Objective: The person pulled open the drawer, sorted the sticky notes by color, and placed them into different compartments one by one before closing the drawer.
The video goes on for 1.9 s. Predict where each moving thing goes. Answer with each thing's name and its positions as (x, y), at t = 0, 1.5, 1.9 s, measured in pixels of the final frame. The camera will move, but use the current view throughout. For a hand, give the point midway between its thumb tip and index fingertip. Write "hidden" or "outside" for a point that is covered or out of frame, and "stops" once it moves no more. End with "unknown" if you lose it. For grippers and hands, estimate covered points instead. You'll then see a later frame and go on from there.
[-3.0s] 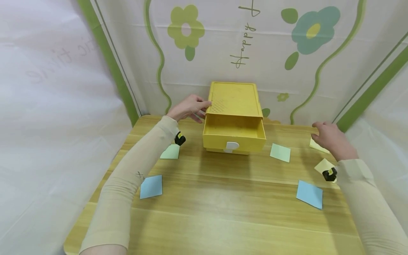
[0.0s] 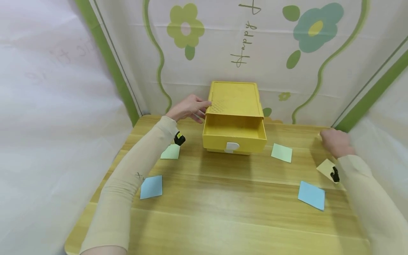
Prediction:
yellow sticky note: hidden (297, 108) (282, 108)
right hand: (329, 141) (310, 106) (296, 104)

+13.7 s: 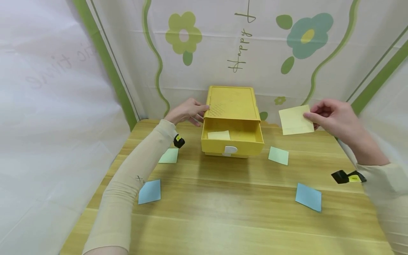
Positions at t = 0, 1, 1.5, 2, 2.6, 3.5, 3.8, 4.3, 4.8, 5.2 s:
yellow sticky note: (296, 120) (259, 123) (247, 129) (245, 130) (239, 133) stops
right hand: (310, 116) (269, 118) (255, 124) (251, 125) (247, 129) (247, 127) (247, 127) (244, 133) (238, 143) (230, 153)

